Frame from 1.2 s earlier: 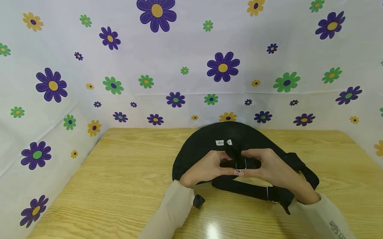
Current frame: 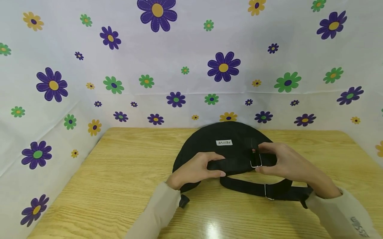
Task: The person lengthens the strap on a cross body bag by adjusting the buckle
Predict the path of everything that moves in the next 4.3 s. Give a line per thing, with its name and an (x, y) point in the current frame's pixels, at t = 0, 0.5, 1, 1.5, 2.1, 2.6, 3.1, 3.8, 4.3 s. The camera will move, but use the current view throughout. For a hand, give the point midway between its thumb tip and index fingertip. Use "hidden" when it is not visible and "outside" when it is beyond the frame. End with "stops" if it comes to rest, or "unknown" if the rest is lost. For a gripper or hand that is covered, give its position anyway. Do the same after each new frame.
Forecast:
left hand: (225, 165) (222, 166) (212, 166) (207, 168) (201, 169) (197, 171) (189, 171) (200, 167) (216, 163)
right hand: (253, 158) (255, 162) (263, 162) (269, 165) (279, 169) (276, 172) (281, 174) (280, 174) (293, 170)

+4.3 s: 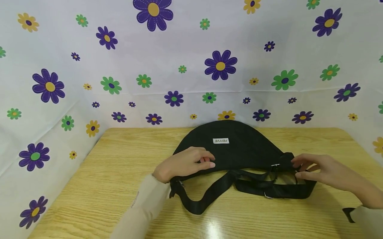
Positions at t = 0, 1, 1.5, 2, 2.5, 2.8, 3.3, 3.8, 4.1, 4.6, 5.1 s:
left hand: (214, 161) (243, 169) (248, 178) (239, 177) (224, 180) (217, 183) (238, 177) (253, 184) (256, 186) (243, 187) (235, 186)
right hand: (291, 167) (297, 183) (295, 188) (308, 178) (314, 168) (314, 167) (301, 179) (302, 182) (300, 177) (307, 172) (311, 170)

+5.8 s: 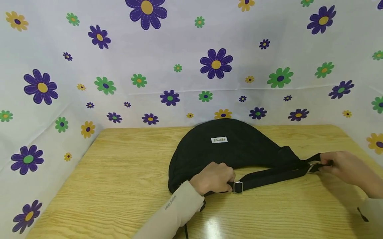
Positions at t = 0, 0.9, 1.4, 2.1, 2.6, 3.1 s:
left hand: (227, 186) (199, 192) (182, 190) (179, 184) (178, 196) unknown
right hand: (321, 167) (318, 166) (316, 172) (277, 178) (277, 198) unknown

